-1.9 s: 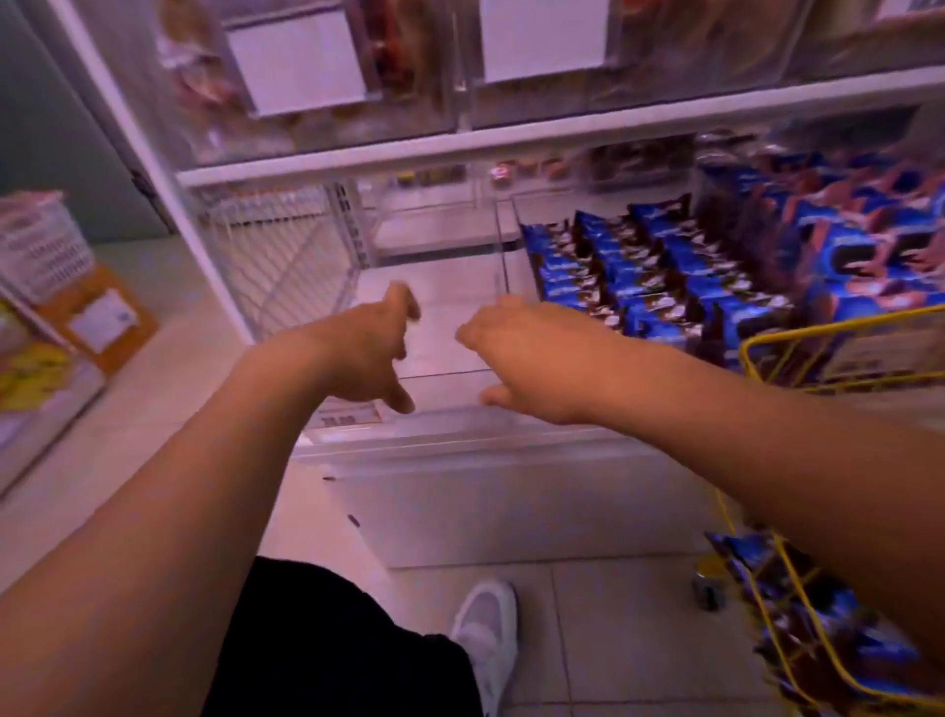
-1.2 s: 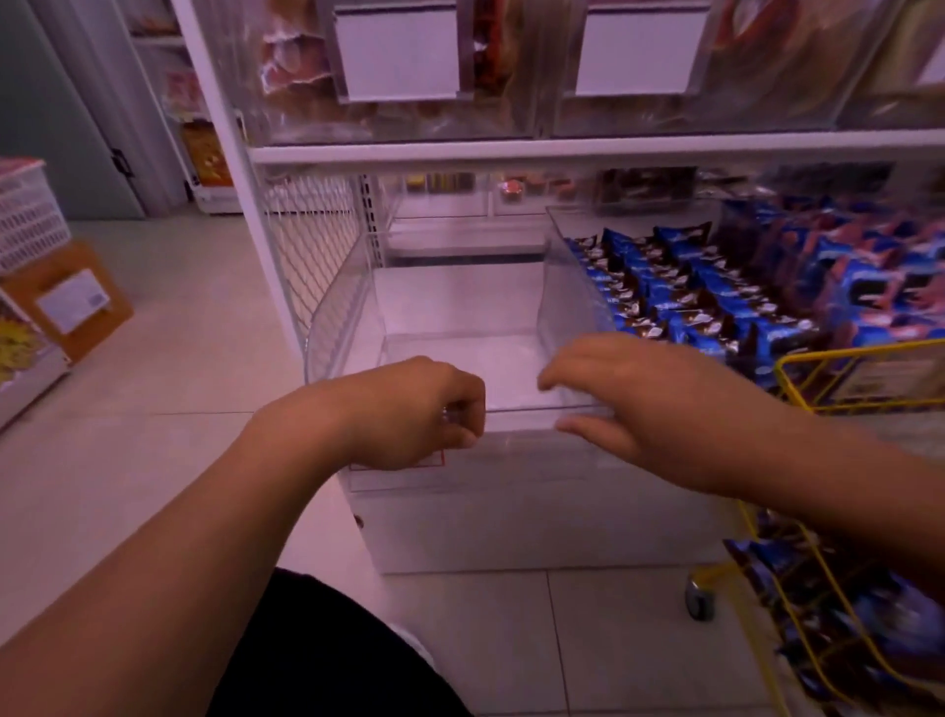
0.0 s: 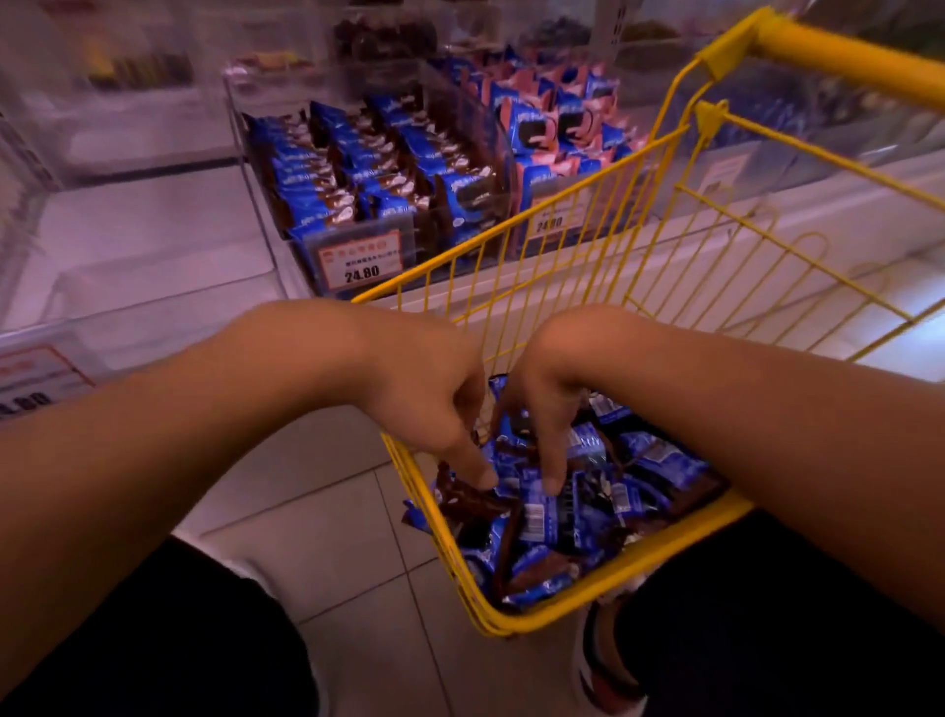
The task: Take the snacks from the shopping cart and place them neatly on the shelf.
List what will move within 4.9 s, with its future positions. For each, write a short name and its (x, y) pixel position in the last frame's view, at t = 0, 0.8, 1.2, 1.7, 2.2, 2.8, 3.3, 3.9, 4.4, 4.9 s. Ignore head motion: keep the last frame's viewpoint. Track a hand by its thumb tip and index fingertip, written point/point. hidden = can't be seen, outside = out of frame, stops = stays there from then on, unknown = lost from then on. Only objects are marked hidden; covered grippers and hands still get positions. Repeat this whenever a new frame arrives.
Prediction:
bunch of blue-brown snack packets: (475, 500) (478, 408) (464, 360) (425, 281) (438, 284) (428, 240) (429, 259) (420, 210) (413, 201) (415, 242)
left hand: (496, 481)/(451, 444) (475, 429)/(455, 410) (463, 385)/(445, 371) (444, 287)/(440, 288) (451, 286)/(450, 289) (409, 167)/(465, 236) (438, 264)/(468, 270) (394, 217)/(430, 209) (395, 174)/(436, 193) (419, 188)/(471, 240)
right hand: (540, 491)/(526, 428) (586, 536)/(580, 478) (566, 398)/(562, 380) (526, 288)/(529, 298) (502, 429)/(468, 385) (469, 266)/(430, 198) (470, 293)/(438, 197) (515, 148)/(478, 166) (496, 165)/(469, 173) (481, 213)/(454, 169)

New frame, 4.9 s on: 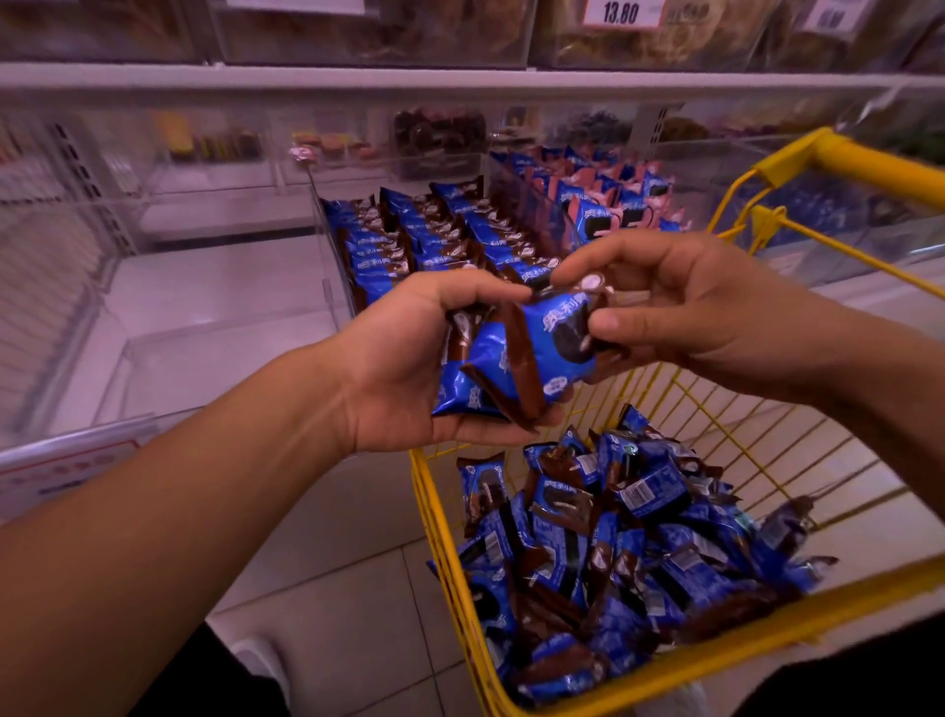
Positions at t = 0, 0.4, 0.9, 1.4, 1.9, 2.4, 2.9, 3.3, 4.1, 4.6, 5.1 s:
bunch of blue-brown snack packets: (517, 352) (510, 367) (530, 365) (137, 244) (142, 323) (138, 325) (147, 327) stops
bunch of blue-brown snack packets: hidden hidden hidden hidden hidden hidden hidden hidden (594, 408) (569, 392) (587, 371)
left hand: (534, 305)/(569, 348) (544, 411)/(581, 365) (504, 443)/(562, 365) outside outside outside (543, 425)/(511, 402) (572, 558)/(566, 493) (527, 426)/(556, 394) (524, 386)/(525, 331) (541, 348)/(539, 336)
right hand: (596, 332)/(563, 283) (566, 353)/(518, 270) (549, 438)/(498, 337) (118, 266)/(135, 248) (134, 357)/(147, 309) (138, 355)/(149, 285) (575, 462)/(576, 430) (666, 517)/(595, 424) (671, 454)/(629, 387) (643, 436)/(581, 373) (678, 405)/(596, 353)

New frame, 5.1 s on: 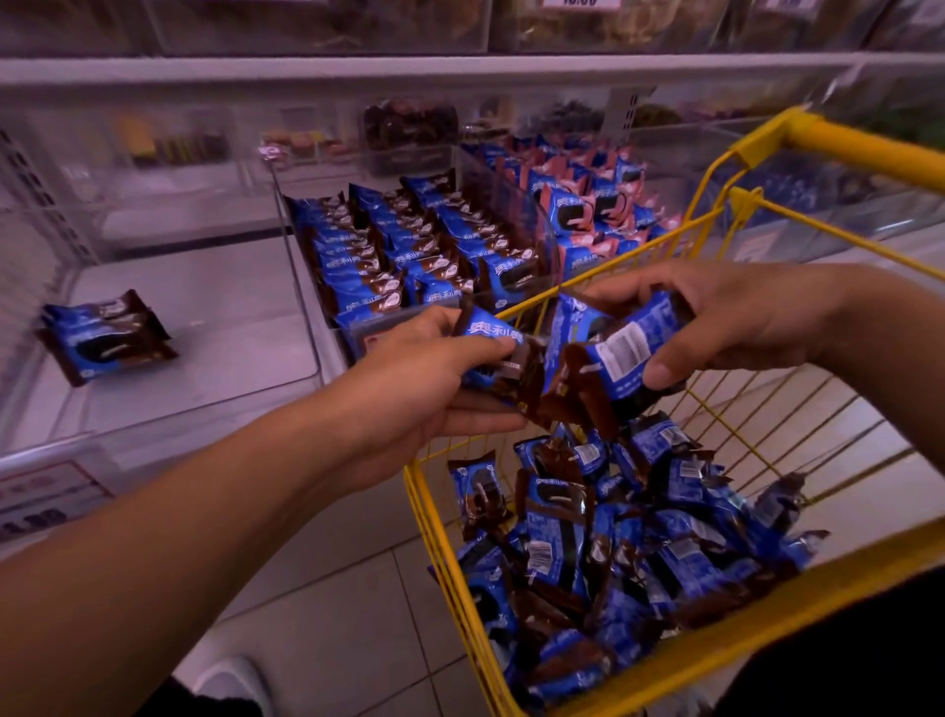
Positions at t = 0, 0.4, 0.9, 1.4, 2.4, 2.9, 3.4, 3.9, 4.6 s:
bunch of blue-brown snack packets: (561, 362) (546, 360) (525, 319) (523, 305) (481, 317) (483, 298) (463, 281) (85, 291) (120, 380)
left hand: (513, 341)/(512, 328) (555, 332)/(552, 319) (508, 336)/(515, 297) (482, 333)/(489, 276) (516, 340)/(483, 280) (482, 329)/(466, 241) (440, 341)/(413, 230) outside outside
right hand: (652, 392)/(569, 343) (615, 393)/(548, 319) (607, 317)/(622, 261) (582, 334)/(553, 248) (535, 333)/(538, 315) (512, 327)/(478, 281) (472, 355)/(453, 241) (54, 325)/(70, 295) (78, 407)/(95, 324)

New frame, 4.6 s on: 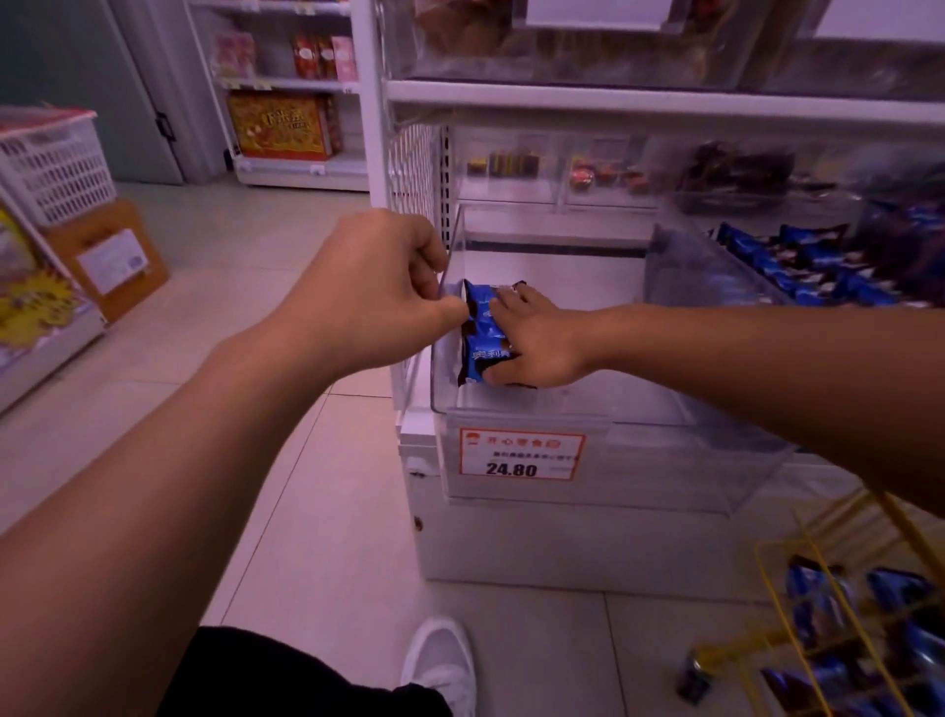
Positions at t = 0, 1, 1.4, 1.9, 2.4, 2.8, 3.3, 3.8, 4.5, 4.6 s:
left hand: (457, 297)/(450, 273) outside/(922, 407) outside/(916, 596) (846, 604)/(819, 583) outside outside outside outside outside outside
right hand: (481, 370)/(494, 304) outside outside outside outside outside outside outside outside outside

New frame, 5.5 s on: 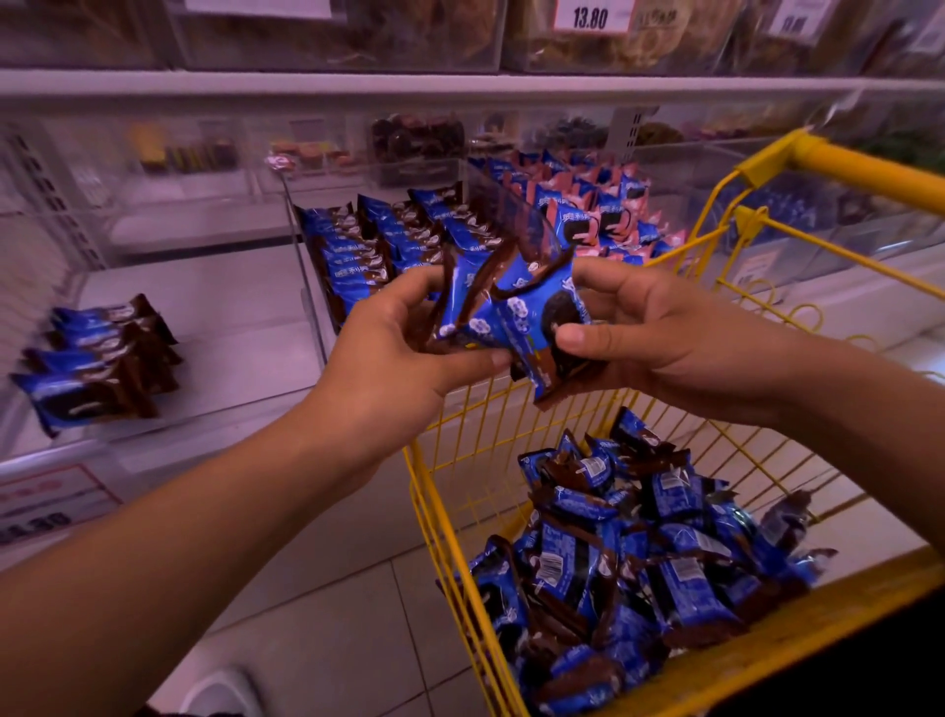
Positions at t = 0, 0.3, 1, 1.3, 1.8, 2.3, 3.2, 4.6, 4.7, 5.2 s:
bunch of blue-brown snack packets: (509, 313) (516, 324) (51, 278) (26, 422) (64, 426) stops
bunch of blue-brown snack packets: hidden hidden hidden hidden hidden hidden (513, 490) (555, 422) (581, 398) (565, 333)
left hand: (505, 367)/(494, 283) (509, 384)/(512, 282) outside outside outside (566, 481)/(543, 447) (514, 476)/(499, 462) (515, 417)/(534, 350) (517, 414)/(525, 340) (471, 325)/(512, 330)
right hand: (564, 348)/(525, 303) (555, 381)/(537, 268) (43, 314)/(82, 268) (31, 450)/(72, 392) (11, 376)/outside (619, 502)/(580, 425) (562, 530)/(526, 476) (621, 480)/(585, 430) (650, 443)/(602, 375) (625, 370)/(571, 319)

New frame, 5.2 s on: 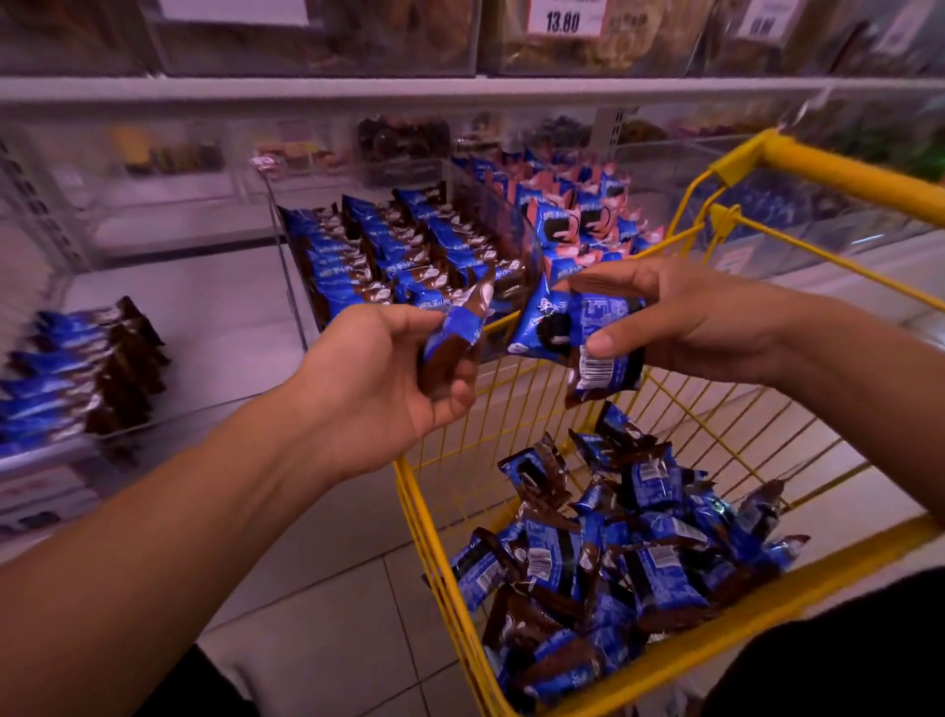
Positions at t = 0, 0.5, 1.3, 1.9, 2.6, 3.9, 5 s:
bunch of blue-brown snack packets: (539, 328) (526, 289) (483, 327) (465, 323) (56, 301) (26, 377) (196, 290)
left hand: (449, 321)/(490, 326) (471, 278)/(516, 298) (457, 306)/(514, 324) (445, 286)/(492, 312) (60, 322)/(118, 304) (42, 393)/(46, 362) (142, 366)/(87, 306)
right hand: (595, 362)/(545, 314) (580, 285)/(528, 255) (536, 346)/(534, 306) (510, 338)/(498, 237) (90, 340)/(30, 244) (76, 440)/(137, 430) (208, 297)/(227, 276)

